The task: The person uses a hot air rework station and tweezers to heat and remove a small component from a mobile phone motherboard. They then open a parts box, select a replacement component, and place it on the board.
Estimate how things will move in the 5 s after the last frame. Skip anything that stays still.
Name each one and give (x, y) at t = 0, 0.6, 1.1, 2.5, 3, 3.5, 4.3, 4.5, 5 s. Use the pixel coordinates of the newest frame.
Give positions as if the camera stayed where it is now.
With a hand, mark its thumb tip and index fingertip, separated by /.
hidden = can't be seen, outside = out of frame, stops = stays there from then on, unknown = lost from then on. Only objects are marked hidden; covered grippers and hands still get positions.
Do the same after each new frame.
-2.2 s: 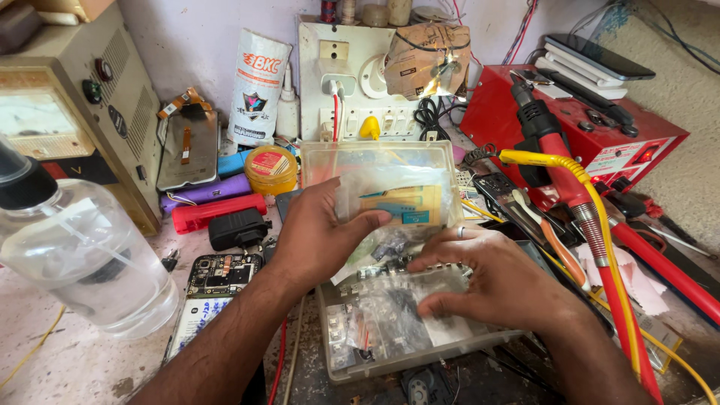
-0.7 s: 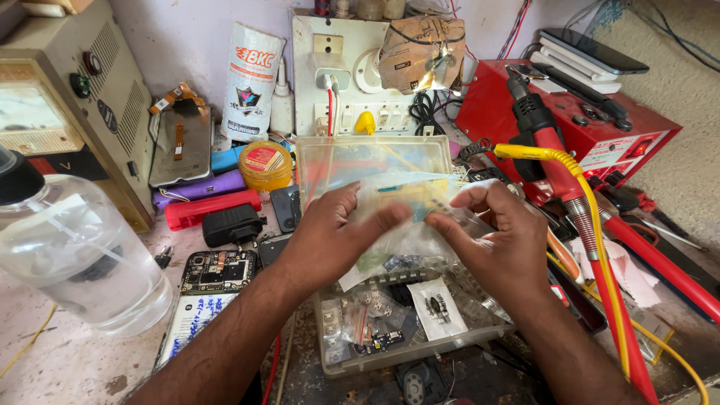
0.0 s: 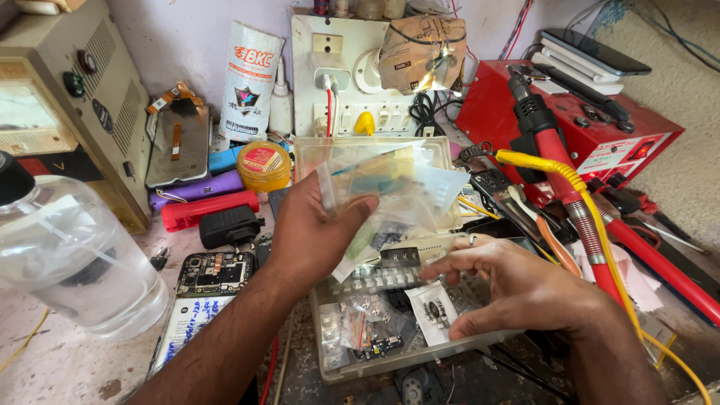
small white component packet: (434, 312) (443, 268) (445, 262) (452, 244) (460, 231) (458, 231) (454, 237) (449, 229) (444, 225)
left hand: (371, 202)/(370, 175) (375, 208)/(374, 179) (375, 209)/(373, 179) (376, 210)/(374, 184) (375, 210)/(373, 182) (376, 211)/(371, 186) (382, 211)/(375, 179) (378, 210)/(336, 125) (367, 212)/(385, 213)
right hand: (458, 336)/(430, 280) (457, 267)/(439, 237) (461, 259)/(443, 230) (467, 253)/(455, 228) (474, 243)/(469, 228) (469, 243)/(463, 228) (464, 250)/(463, 234) (461, 244)/(466, 232) (454, 240)/(456, 223)

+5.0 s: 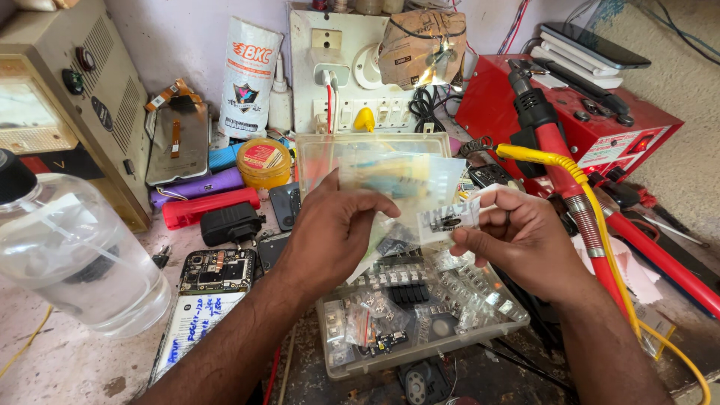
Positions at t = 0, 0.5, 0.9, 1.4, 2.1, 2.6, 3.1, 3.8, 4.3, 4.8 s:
small white component packet: (448, 222) (421, 221) (411, 211) stops
small clear connector wrapper: hidden hidden hidden (444, 249) (451, 235) (454, 242) (458, 244) (467, 235) (457, 248) (453, 254)
left hand: (371, 209)/(389, 209) (402, 229)/(392, 219) (397, 221)/(384, 217) stops
right hand: (457, 236)/(459, 220) (441, 244)/(452, 218) (452, 331)/(441, 307) (460, 263)/(456, 250) (486, 243)/(466, 229) (478, 250)/(464, 230) (480, 251)/(466, 230) (478, 244)/(460, 223) (466, 255)/(447, 236) (474, 265)/(445, 240)

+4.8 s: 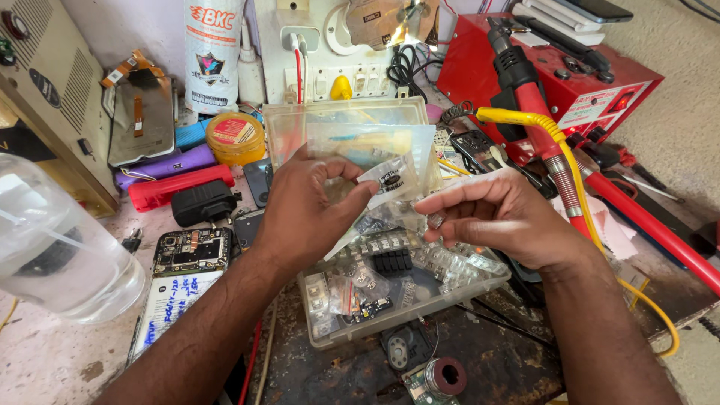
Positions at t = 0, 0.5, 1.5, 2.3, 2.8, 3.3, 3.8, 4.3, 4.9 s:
bunch of clear plastic bags: (371, 153) (373, 150) (377, 201) (360, 167) stops
small white component packet: (388, 180) (388, 181) (408, 281) stops
small clear connector wrapper: (434, 222) (438, 216) (435, 205) (434, 202) (432, 197) (442, 192) (439, 200) (429, 199) (421, 204)
left hand: (371, 189)/(356, 180) (373, 190)/(358, 177) (378, 206)/(351, 139) (375, 173)/(364, 142) (420, 207)/(418, 186) (429, 200)/(434, 192) (431, 208)/(433, 202) (417, 204)/(412, 200) (408, 205)/(404, 202)
right hand: (455, 232)/(426, 208) (441, 227)/(429, 212) (438, 217)/(427, 206) (443, 213)/(433, 186) (442, 222)/(429, 177) (444, 206)/(427, 164) (441, 213)/(421, 170) (437, 215)/(411, 166) (435, 209)/(408, 190)

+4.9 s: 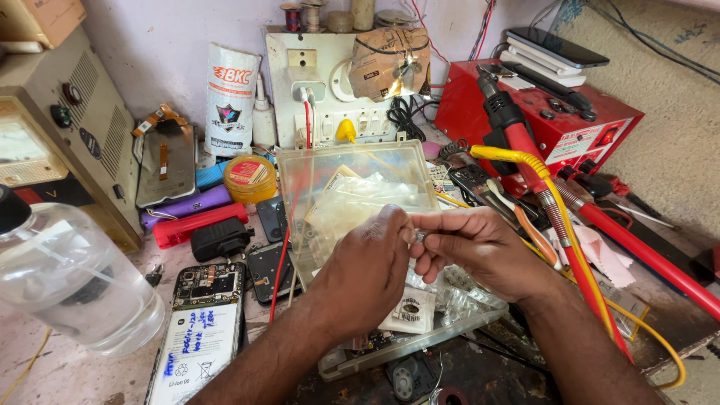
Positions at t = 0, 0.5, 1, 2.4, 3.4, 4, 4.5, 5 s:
clear plastic parts box: (399, 301) (399, 301) (399, 301) (399, 301) (399, 301) (399, 301) (390, 290) (390, 280)
bunch of clear plastic bags: (360, 202) (360, 202) (360, 202) (360, 202) (360, 202) (360, 202) (360, 202) (385, 245)
small clear connector wrapper: (417, 237) (413, 234) (412, 236) (441, 245) (481, 301) (474, 287) hidden hidden
left hand: (404, 239)/(401, 237) (403, 239)/(400, 235) (402, 233)/(399, 240) (425, 249)/(428, 239) (468, 302)/(462, 296) (463, 262)/(469, 290) (331, 193)/(305, 157) (301, 185)/(282, 150)
right hand: (431, 242)/(406, 224) (432, 243)/(406, 224) (427, 240)/(407, 227) (457, 252)/(440, 230) (504, 315)/(493, 287) (491, 298)/(483, 292) (435, 265)/(441, 216) (391, 273)/(375, 166)

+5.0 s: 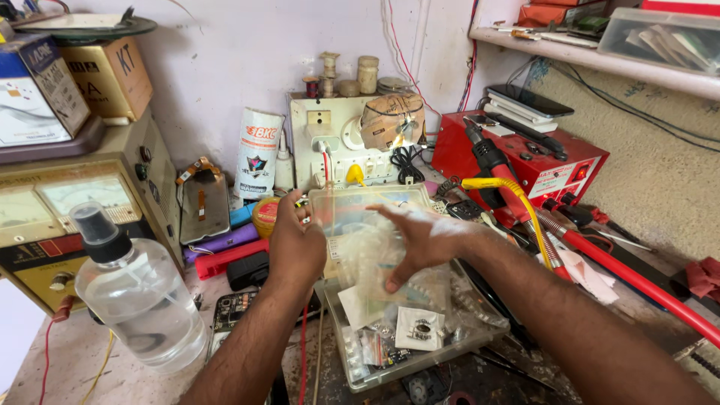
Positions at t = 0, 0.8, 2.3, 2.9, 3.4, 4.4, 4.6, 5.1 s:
clear plastic parts box: (394, 298) (403, 291) (407, 308) (410, 322) (428, 295) (405, 225) (408, 214) (448, 209)
silver keypad contact sheet: hidden hidden hidden hidden hidden hidden (473, 245) (425, 320)
left hand: (317, 222)/(302, 194) (332, 215)/(327, 187) (351, 315)/(364, 268) (357, 392)/(374, 295) (369, 331)/(372, 273) (341, 239)/(323, 190) (342, 234)/(324, 181) (366, 236)/(358, 179)
right hand: (394, 292)/(378, 204) (396, 307)/(381, 217) (395, 337)/(397, 324) (475, 364)/(462, 294) (501, 313)/(500, 263) (472, 225)/(497, 155) (475, 230)/(503, 161) (437, 302)/(423, 269)

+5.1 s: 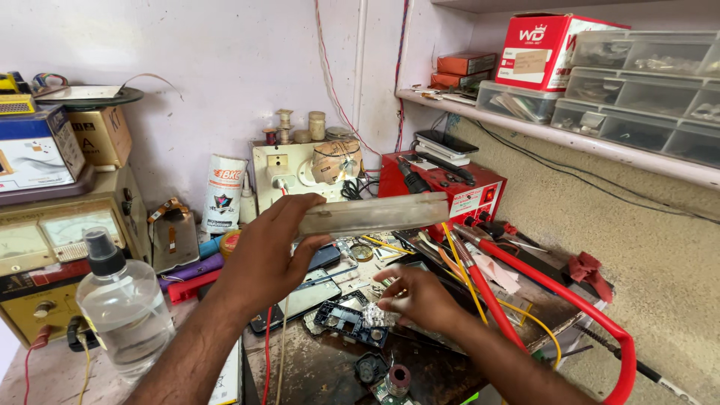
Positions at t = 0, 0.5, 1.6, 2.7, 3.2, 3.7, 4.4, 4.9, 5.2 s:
clear plastic parts box: (375, 214) (472, 167) outside hidden hidden hidden hidden hidden hidden
tiny metal connector: hidden hidden hidden hidden outside outside (388, 311) (388, 298) (387, 302)
silver keypad contact sheet: (379, 315) (374, 340) (374, 340) (374, 340) (374, 340) (374, 340) hidden hidden hidden
green phone circuit board with screen: (390, 394) (390, 394) (390, 394) (390, 394) outside outside (365, 335) (367, 321) (365, 321)
left hand: (325, 239)/(318, 200) (402, 196)/(394, 148) (632, 102)/(643, 26) outside outside outside/(363, 396) (362, 330)/(360, 316) (363, 307)/(363, 296) (364, 311)/(364, 297)
right hand: (390, 304)/(378, 279) (518, 222)/(576, 157) outside (428, 398)/(431, 389) outside outside/(411, 397) (401, 317)/(391, 302) (405, 296)/(397, 287) (400, 307)/(395, 295)

